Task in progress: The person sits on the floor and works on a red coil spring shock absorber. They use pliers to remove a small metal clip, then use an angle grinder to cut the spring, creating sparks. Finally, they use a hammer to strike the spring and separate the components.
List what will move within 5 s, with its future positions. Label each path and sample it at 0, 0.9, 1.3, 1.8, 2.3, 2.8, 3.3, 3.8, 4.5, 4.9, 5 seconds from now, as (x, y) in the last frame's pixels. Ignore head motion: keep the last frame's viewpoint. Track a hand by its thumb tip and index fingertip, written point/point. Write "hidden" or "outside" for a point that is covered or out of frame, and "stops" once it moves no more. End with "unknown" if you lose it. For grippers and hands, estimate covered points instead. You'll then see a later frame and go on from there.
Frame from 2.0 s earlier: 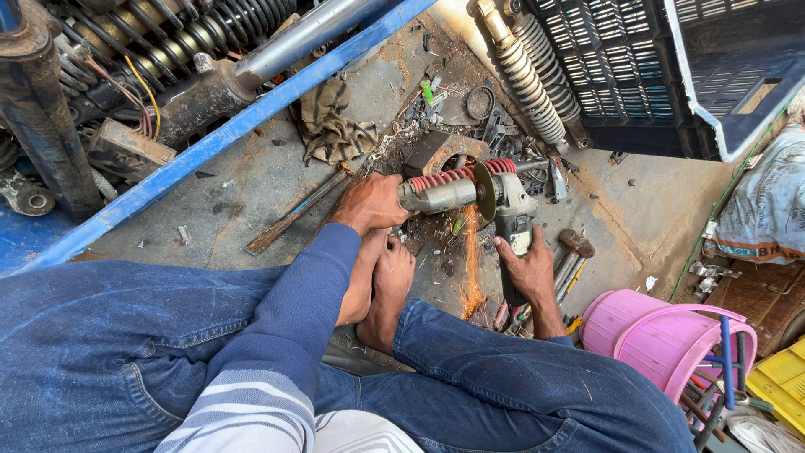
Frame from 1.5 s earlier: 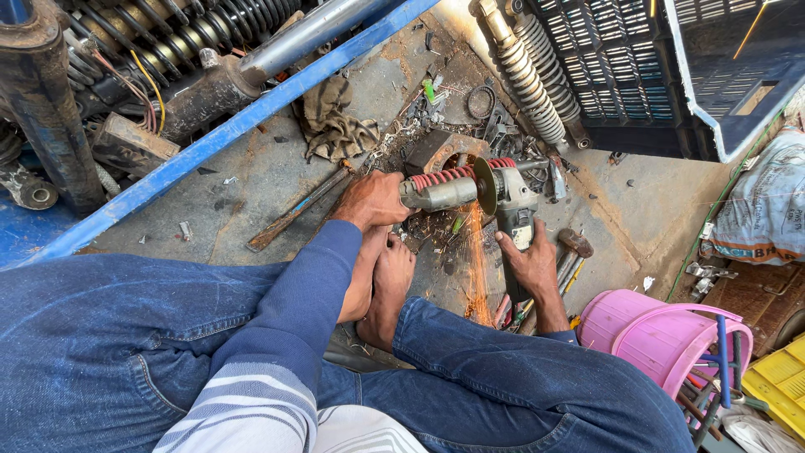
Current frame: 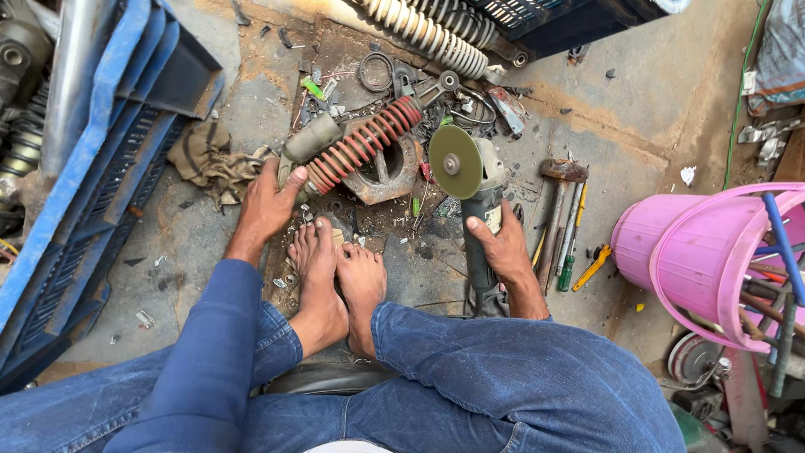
red coil spring shock absorber: (362, 142) (368, 160) (366, 156) (351, 146) (337, 149) (354, 165) (357, 162) (350, 167) stops
metal damper body with gas canister: (299, 154) (306, 169) (306, 160) (294, 167) (271, 200) (324, 221) (328, 212) (333, 207) stops
angle grinder: (478, 195) (475, 210) (476, 207) (473, 206) (473, 207) (492, 207) (456, 198) (443, 176) (432, 172) (442, 167) (440, 166)
left hand: (308, 167)/(279, 153) (321, 206)/(285, 173) (313, 209)/(275, 147) (296, 204)/(268, 159) (284, 219)/(266, 182) (314, 237)/(306, 223) (318, 230)/(294, 204) stops
right hand: (469, 219)/(480, 208) (461, 227)/(481, 205) (460, 226)/(478, 205) (455, 225)/(474, 200) (457, 229)/(477, 204) (473, 229)/(500, 202) (445, 221)/(469, 192) (442, 197)/(469, 167) (438, 192)/(464, 163) (448, 188)/(482, 153) (445, 188)/(480, 151)

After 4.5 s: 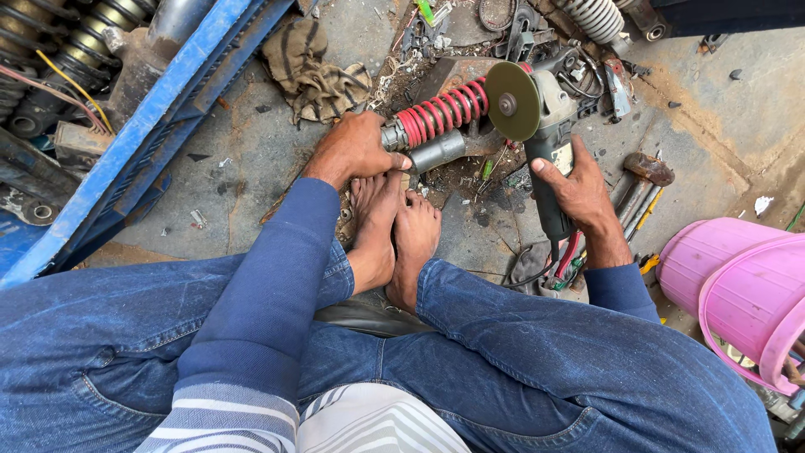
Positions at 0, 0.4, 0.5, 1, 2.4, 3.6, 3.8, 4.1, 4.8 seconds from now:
metal damper body with gas canister: (419, 151) (419, 151) (419, 150) (411, 150) (394, 150) (399, 155) (401, 154) (417, 161) (433, 171)
angle grinder: (547, 141) (550, 137) (550, 136) (556, 161) (623, 388) (634, 377) stops
rusty sledge hammer: (639, 189) (639, 189) (639, 189) (639, 189) (639, 189) (639, 189) (639, 189) (628, 208) (619, 190)
left hand: (404, 170)/(380, 138) (405, 170)/(380, 137) (405, 170)/(380, 138) (409, 167)/(389, 133) (394, 169)/(387, 132) (404, 176)/(375, 139) (408, 172)/(378, 132) (422, 172)/(392, 142) (440, 178)/(391, 153)
right hand: (536, 163)/(563, 138) (540, 161)/(580, 131) (538, 160)/(580, 128) (554, 172)/(575, 145) (619, 384)/(602, 361) (642, 370)/(637, 371) (633, 358)/(630, 370) (609, 260)/(632, 265) (590, 231)/(593, 222)

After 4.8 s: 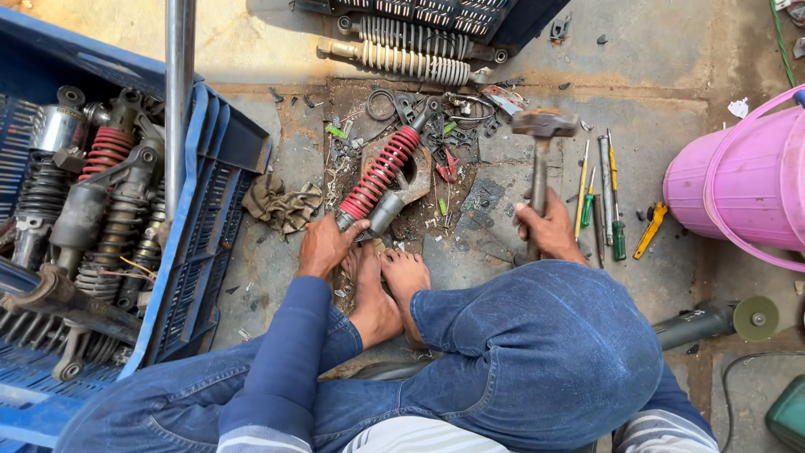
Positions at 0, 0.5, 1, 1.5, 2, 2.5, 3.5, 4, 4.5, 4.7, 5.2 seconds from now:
red coil spring shock absorber: (381, 171) (382, 169) (380, 177) (381, 173) (381, 171) (455, 177) (455, 177) (455, 177) (455, 177) (455, 177) (449, 184)
metal damper body with gas canister: (372, 219) (372, 221) (372, 225) (371, 227) (369, 225) (365, 229) (356, 213) (362, 194) (343, 171) (317, 165) (299, 157)
rusty sledge hammer: (541, 164) (475, 144) (430, 166) (454, 147) (477, 130) (440, 146) (578, 196) (566, 156) (559, 153) stops
left hand: (373, 220)/(341, 222) (364, 220)/(338, 225) (366, 223)/(338, 229) (366, 223)/(337, 227) (367, 225)/(337, 229) (368, 245)/(335, 241) (357, 243)/(321, 229) (360, 224)/(326, 208) (348, 203)/(319, 197) (329, 188)/(301, 195) (306, 186)/(271, 184)
right hand: (519, 204)/(526, 197) (455, 178)/(459, 176) (430, 200)/(441, 194) (449, 186)/(452, 184) (467, 177)/(472, 184) (453, 184)/(458, 196) (545, 199)/(545, 205) (538, 175)/(556, 185) (521, 177)/(537, 182) (502, 179)/(515, 166) (491, 166)/(471, 145)

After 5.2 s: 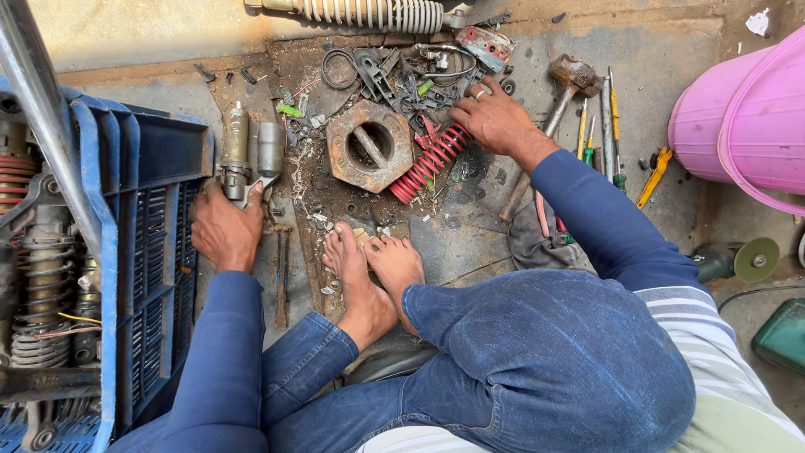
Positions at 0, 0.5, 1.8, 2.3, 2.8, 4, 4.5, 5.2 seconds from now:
red coil spring shock absorber: (431, 162) (440, 168) (420, 208) (403, 203) (371, 172) (417, 162) (418, 177) (404, 223)
left hand: (262, 187)/(221, 190) (358, 198)/(337, 172) (392, 217)/(388, 198) (373, 221)/(363, 201) (391, 210)/(358, 205) (97, 179)/(91, 182) (261, 243)/(250, 198) (318, 207)/(309, 210)
right hand: (477, 132)/(452, 110) (492, 154)/(470, 119) (500, 213)/(520, 190) (472, 202)/(487, 174) (415, 217)/(423, 194) (427, 205)/(440, 173) (430, 215)/(434, 205) (448, 249)/(445, 206)

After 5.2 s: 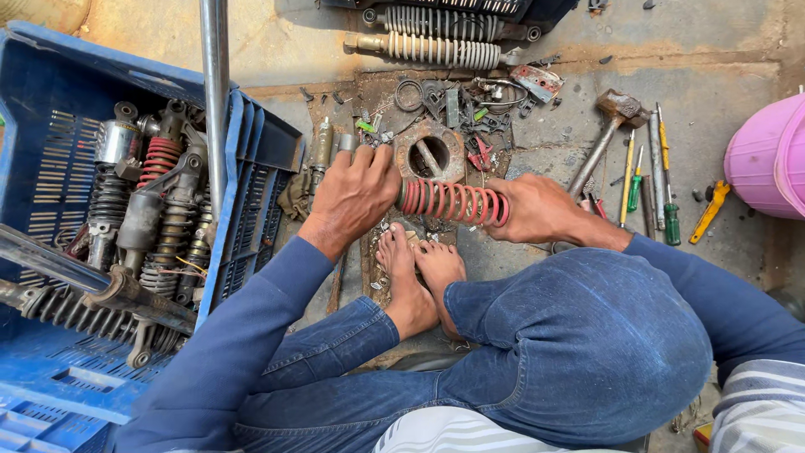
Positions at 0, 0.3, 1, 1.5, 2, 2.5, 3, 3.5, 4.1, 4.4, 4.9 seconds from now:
red coil spring shock absorber: (453, 201) (462, 195) (460, 203) (457, 202) (452, 199) (430, 167) (417, 195) (415, 187) (418, 186) (419, 188) (415, 193)
rusty steel chisel: (337, 279) (337, 279) (337, 279) (337, 279) (337, 279) (337, 279) (337, 279) (337, 279) (337, 279) (337, 279) (342, 236)
left hand: (385, 181)/(378, 182) (388, 206)/(384, 197) (385, 199)/(383, 191) (386, 192)/(381, 186) (383, 169)/(371, 121) (448, 209)/(443, 185) (416, 237)/(397, 211) (420, 227)/(391, 210) (423, 228)/(396, 209) (420, 229)/(390, 208) (352, 246)/(334, 237)
right hand: (491, 236)/(491, 201) (512, 207)/(512, 186) (517, 229)/(505, 204) (507, 235)/(499, 209) (472, 246)/(468, 223) (429, 239)/(422, 195) (492, 214)/(505, 195) (510, 237)/(525, 224) (491, 239)/(501, 226) (468, 239)/(474, 223) (442, 238)/(444, 214)

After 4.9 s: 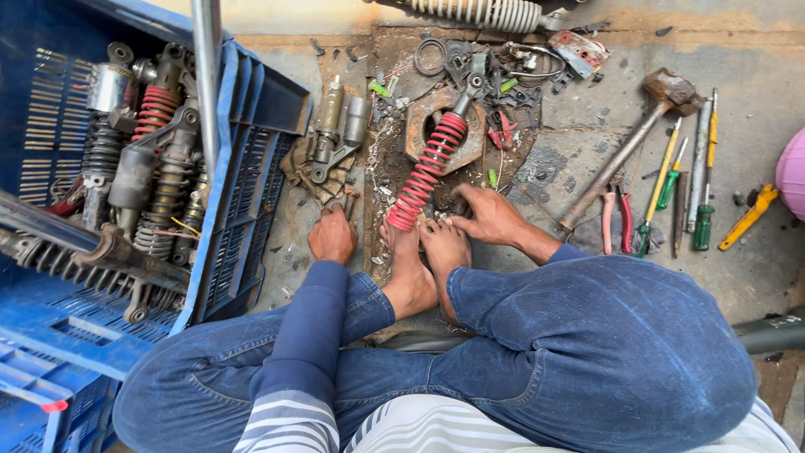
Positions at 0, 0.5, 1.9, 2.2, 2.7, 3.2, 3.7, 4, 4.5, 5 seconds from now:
red coil spring shock absorber: (428, 170) (424, 169) (440, 146) (454, 135) (464, 131) (481, 117) (488, 114) stops
rusty sledge hammer: (642, 131) (642, 131) (642, 131) (642, 131) (642, 131) (642, 131) (642, 131) (647, 128) (661, 118) (669, 77)
rusty steel chisel: (346, 209) (358, 121) (530, 19) (564, 23) (584, 34) (590, 37) (559, 58) (541, 68) (514, 93) (489, 82)
left hand: (356, 219)/(337, 209) (360, 148)/(341, 138) (464, 69)/(440, 65) (480, 83)/(463, 63) (487, 92)/(476, 67) (501, 86)/(489, 56) (487, 95)/(480, 74) (487, 96)/(478, 81) (529, 116)/(522, 103) (515, 98)/(507, 89)
right hand: (452, 221)/(456, 195) (426, 204)/(437, 139) (414, 203)/(427, 147) (416, 196)/(427, 158) (415, 196)/(427, 157) (415, 198)/(427, 159) (535, 167)/(552, 155) (598, 165)/(640, 159) (643, 144)/(637, 147) (700, 150)/(706, 114)

